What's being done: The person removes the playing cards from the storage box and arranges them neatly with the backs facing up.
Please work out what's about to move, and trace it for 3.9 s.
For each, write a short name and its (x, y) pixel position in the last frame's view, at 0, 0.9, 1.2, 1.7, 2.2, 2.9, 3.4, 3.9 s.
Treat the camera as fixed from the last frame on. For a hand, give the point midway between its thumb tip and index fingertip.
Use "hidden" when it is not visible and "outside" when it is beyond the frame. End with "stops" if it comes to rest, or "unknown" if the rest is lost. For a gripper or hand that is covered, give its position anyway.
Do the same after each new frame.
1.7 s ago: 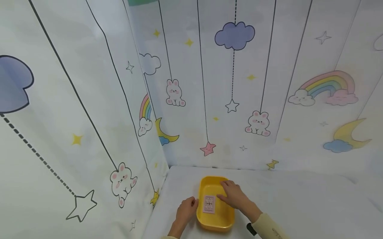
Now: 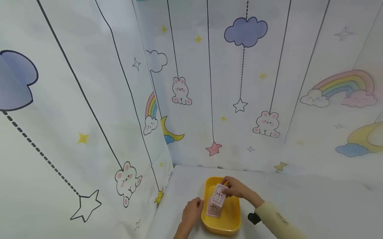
pink-backed playing card: (219, 195) (257, 221) (257, 221) (257, 217) stops
pink-backed playing card: (214, 210) (214, 210) (214, 210) (214, 210) (213, 207) (213, 203) (226, 197) (274, 220)
right hand: (224, 190) (260, 215) (260, 216) (250, 202) (217, 203) (217, 199) (231, 191) (277, 213)

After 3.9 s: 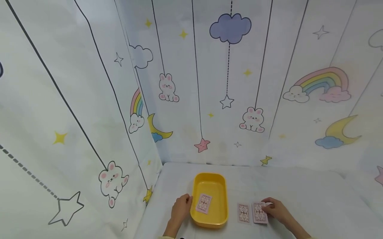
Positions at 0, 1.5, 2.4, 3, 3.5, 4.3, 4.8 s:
pink-backed playing card: (203, 203) (203, 203) (202, 203) (202, 199) (222, 192) (269, 213) (274, 218)
right hand: (263, 206) (248, 189) (206, 203) (206, 195) (228, 188) (272, 206) (277, 212)

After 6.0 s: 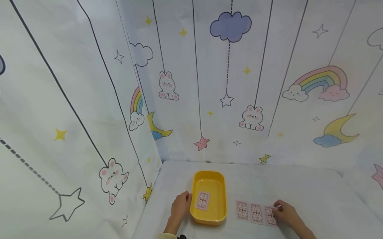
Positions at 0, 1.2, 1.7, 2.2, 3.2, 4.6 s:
pink-backed playing card: (203, 200) (203, 200) (201, 199) (200, 198) (228, 191) (284, 217)
right hand: (276, 210) (205, 192) (204, 198) (204, 195) (232, 186) (287, 211)

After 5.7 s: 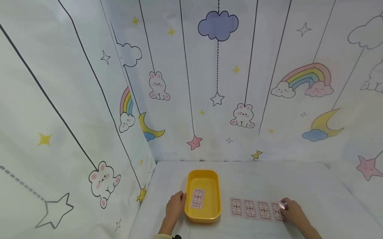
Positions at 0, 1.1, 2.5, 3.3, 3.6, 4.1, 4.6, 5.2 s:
pink-backed playing card: (197, 198) (197, 198) (195, 196) (196, 195) (197, 193) (209, 190) (239, 192) (271, 200)
right hand: (284, 208) (274, 196) (198, 198) (198, 192) (199, 189) (214, 186) (244, 187) (277, 195)

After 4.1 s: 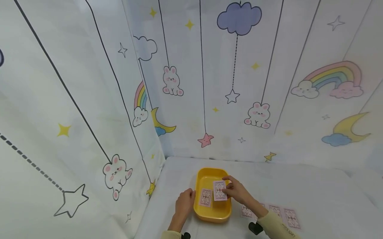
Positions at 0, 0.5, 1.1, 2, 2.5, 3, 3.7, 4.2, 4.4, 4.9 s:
pink-backed playing card: (220, 191) (251, 194) (286, 206) (313, 222) (313, 222) (313, 222) (298, 218) stops
right hand: (224, 186) (256, 190) (290, 200) (314, 218) (315, 220) (315, 219) (287, 196) (234, 181) (220, 183) (208, 195)

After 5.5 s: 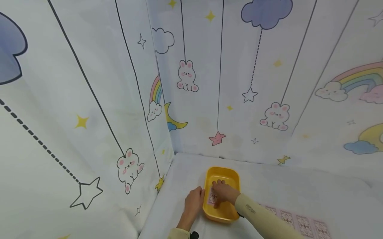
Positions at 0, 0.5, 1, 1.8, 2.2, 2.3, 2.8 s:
pink-backed playing card: (213, 197) (213, 196) (214, 195) (228, 192) (256, 198) (262, 201) hidden
right hand: (215, 197) (217, 195) (216, 195) (233, 188) (260, 193) (267, 196) unknown

